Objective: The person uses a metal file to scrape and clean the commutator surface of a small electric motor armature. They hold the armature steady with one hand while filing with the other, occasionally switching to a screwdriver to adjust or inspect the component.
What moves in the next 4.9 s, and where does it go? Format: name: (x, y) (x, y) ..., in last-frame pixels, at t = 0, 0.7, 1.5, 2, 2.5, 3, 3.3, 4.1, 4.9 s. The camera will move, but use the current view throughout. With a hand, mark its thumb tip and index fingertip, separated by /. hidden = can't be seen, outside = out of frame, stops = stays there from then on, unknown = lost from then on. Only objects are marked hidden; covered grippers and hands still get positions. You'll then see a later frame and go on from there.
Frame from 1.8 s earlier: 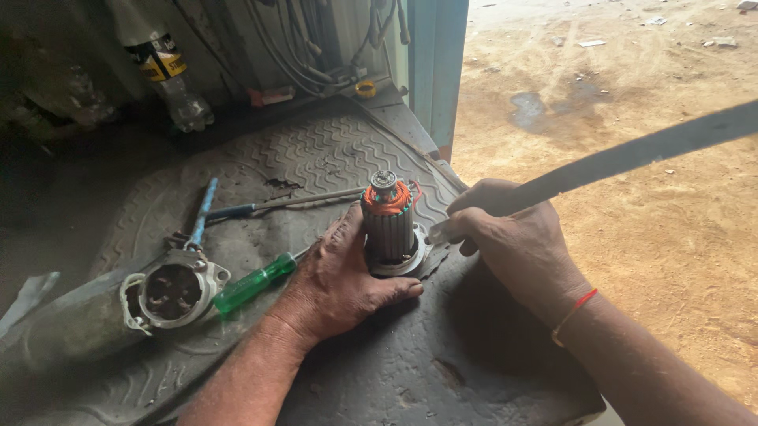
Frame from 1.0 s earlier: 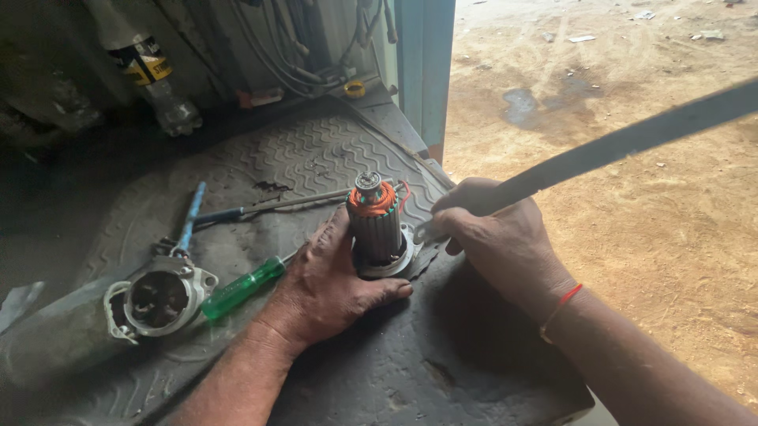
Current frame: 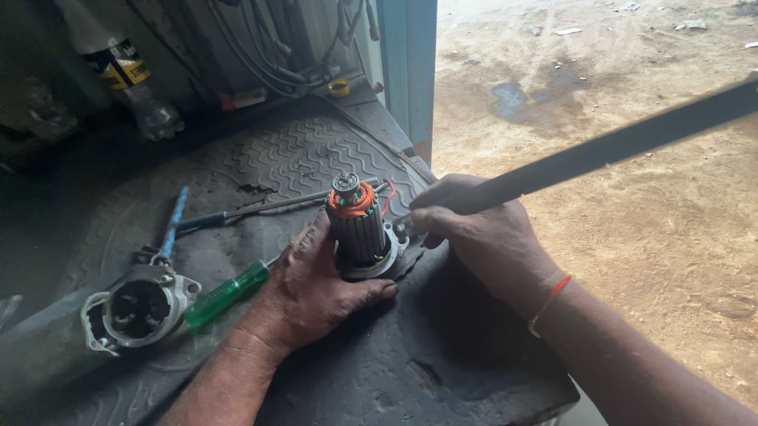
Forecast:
motor armature with orange windings and metal end housing: (358, 230) (347, 220) (336, 214) (344, 220) (353, 230) (362, 231) (357, 234) (360, 232) (338, 216)
long flat metal file blade: (580, 159) (592, 175) (583, 179) (568, 177) (429, 122) (211, 200) (208, 230) (215, 217) (215, 217)
green-handled screwdriver: (257, 272) (257, 272) (257, 272) (257, 272) (257, 272) (257, 272) (247, 271) (338, 166) (623, 280)
left hand: (393, 291)/(372, 209) (384, 266)/(358, 200) (366, 258)/(357, 196) (373, 266)/(354, 204) (380, 273)/(355, 197) (381, 285)/(355, 211) (379, 283)/(351, 209) (386, 277)/(360, 210) (374, 261)/(356, 193)
right hand: (419, 217)/(416, 215) (430, 218)/(426, 203) (426, 229)/(419, 214) (455, 209)/(450, 203) (390, 171)/(413, 156) (272, 190)/(277, 183) (334, 201)/(315, 203) (429, 124)/(422, 122) (476, 267)/(472, 253)

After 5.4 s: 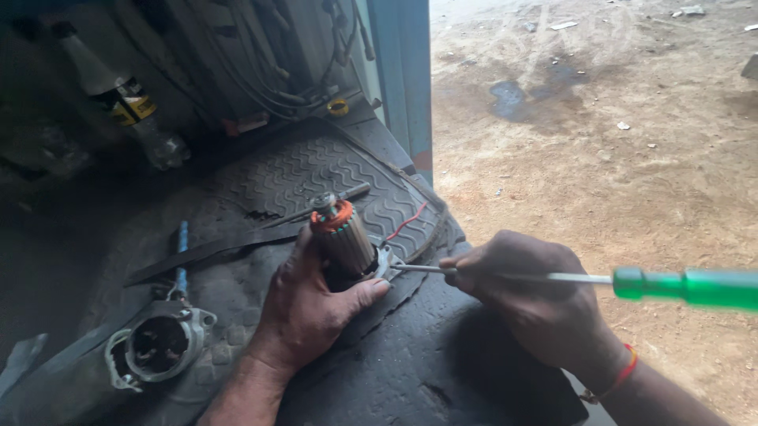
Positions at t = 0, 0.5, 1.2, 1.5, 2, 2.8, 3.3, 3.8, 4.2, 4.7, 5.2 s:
green-handled screwdriver: (598, 279) (600, 287) (596, 293) (598, 305) (603, 290) (596, 284) (594, 284) (598, 288) (592, 279) (617, 282) (594, 287)
right hand: (463, 282)/(459, 276) (462, 283)/(458, 278) (458, 284)/(456, 280) (455, 284)/(456, 278) (464, 281)/(460, 275) (462, 282)/(458, 278) (458, 281)/(457, 279) (462, 283)/(457, 278) (461, 279)/(457, 275) (485, 264)/(475, 260) (460, 278)/(456, 274)

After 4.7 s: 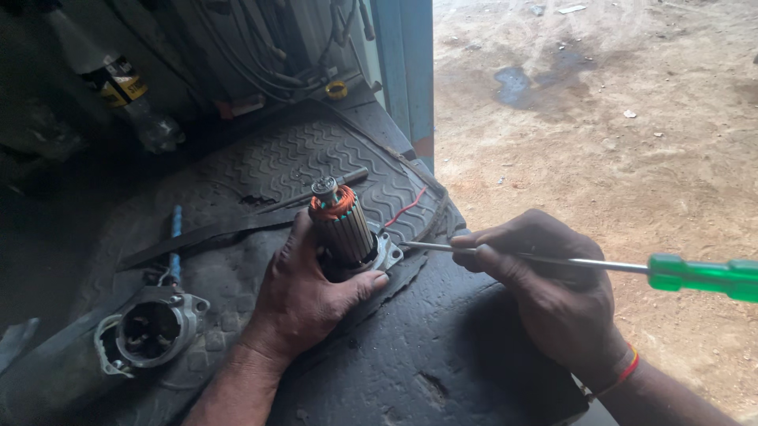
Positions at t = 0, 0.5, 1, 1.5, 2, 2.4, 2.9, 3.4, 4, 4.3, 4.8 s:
motor armature with orange windings and metal end housing: (346, 231) (345, 228) (343, 229) (343, 229) (341, 229) (341, 230) (342, 231) (327, 230) (326, 229) (319, 224) (334, 236)
green-handled screwdriver: (628, 267) (600, 274) (602, 282) (594, 282) (606, 267) (597, 270) (622, 247) (595, 305) (276, 202) (259, 262) (259, 262)
left hand: (384, 279)/(345, 212) (382, 281)/(347, 205) (381, 281)/(349, 213) (383, 281)/(347, 213) (382, 279)/(349, 208) (382, 280)/(349, 216) (380, 279)/(348, 207) (356, 243)/(334, 202) (359, 244)/(338, 210) (345, 231)/(328, 211) (363, 265)/(333, 206)
right hand: (487, 250)/(477, 245) (461, 264)/(457, 260) (460, 266)/(456, 261) (457, 267)/(458, 263) (466, 262)/(459, 258) (457, 268)/(455, 268) (475, 258)/(465, 257) (462, 241)/(461, 234) (326, 192)/(320, 182) (348, 141)/(343, 135) (320, 240)/(280, 175)

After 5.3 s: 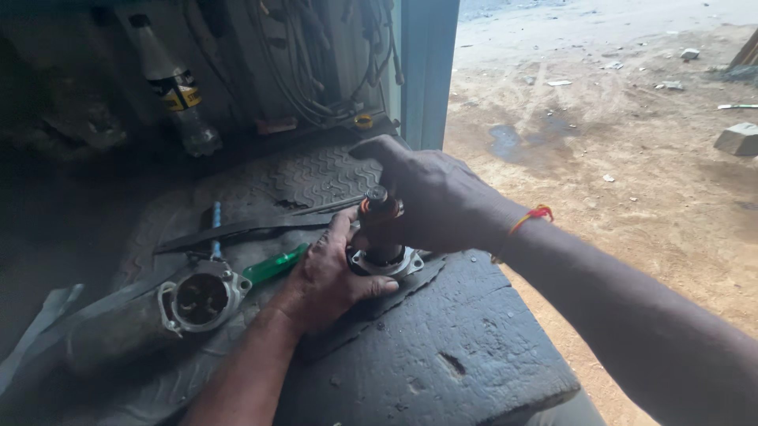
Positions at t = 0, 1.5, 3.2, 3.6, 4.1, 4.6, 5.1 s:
dark grey cloth rag: hidden hidden hidden (549, 249) (452, 228) stops
left hand: (394, 288)/(369, 204) (386, 285)/(339, 188) unknown
right hand: (369, 229)/(358, 150) (357, 256)/(371, 185) (440, 178)/(440, 147) (534, 243)/(510, 223) (443, 242)/(433, 233) (420, 289)/(408, 269) (414, 276)/(409, 254)

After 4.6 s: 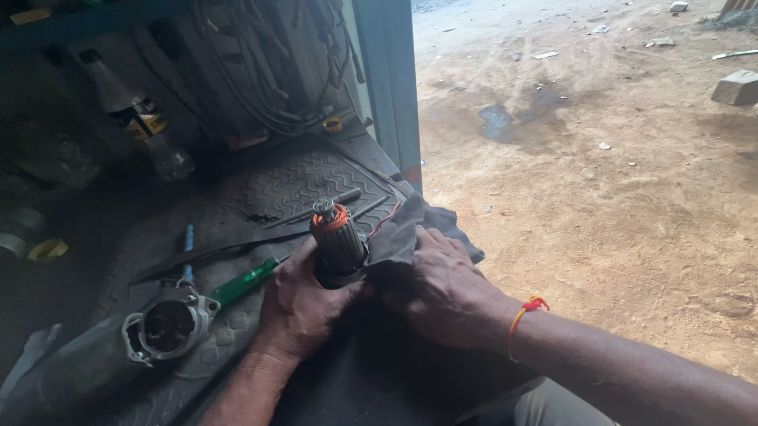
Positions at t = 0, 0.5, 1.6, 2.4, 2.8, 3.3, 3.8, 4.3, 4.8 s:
dark grey cloth rag: (415, 237) (413, 235) (470, 216) (434, 248) (401, 244) (420, 243) (405, 259) (424, 230) (410, 239)
left hand: (369, 281)/(345, 244) (375, 272)/(347, 242) (362, 295)/(352, 251) (362, 289)/(341, 252) (363, 298)/(344, 237) (363, 296)/(348, 244) (373, 296)/(340, 243) (375, 294)/(348, 243) (370, 300)/(356, 243)
right hand: (387, 296)/(376, 276) (378, 284)/(375, 261) (484, 200)/(464, 189) (403, 298)/(382, 292) (385, 227)/(389, 228) (396, 285)/(383, 261) (395, 270)/(389, 254) (426, 223)/(417, 225) (390, 261)/(368, 241)

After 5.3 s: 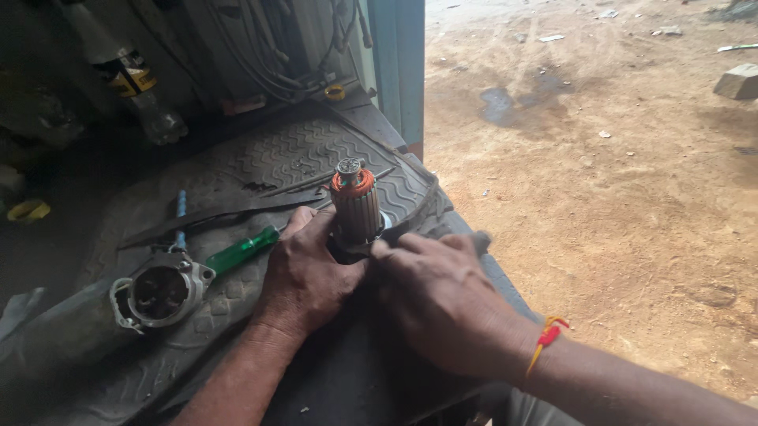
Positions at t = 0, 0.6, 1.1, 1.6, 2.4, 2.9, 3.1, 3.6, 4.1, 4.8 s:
dark grey cloth rag: (420, 240) (446, 215) (425, 221) (423, 230) (424, 222) (448, 215) (444, 216) (431, 229) (442, 226) (477, 218)
left hand: (375, 256)/(354, 218) (375, 279)/(355, 191) (381, 270)/(370, 214) (376, 263)/(353, 218) (374, 260)/(342, 217) (367, 263)/(339, 218) (377, 263)/(331, 228) (386, 271)/(337, 210) (384, 254)/(344, 229) (375, 277)/(347, 212)
right hand: (388, 289)/(376, 255) (460, 182)/(442, 188) (399, 247)/(387, 223) (392, 263)/(387, 231) (400, 269)/(387, 260) (455, 195)/(440, 185) (451, 199)/(440, 190) (408, 253)/(393, 236) (399, 282)/(385, 255) (511, 170)/(501, 151)

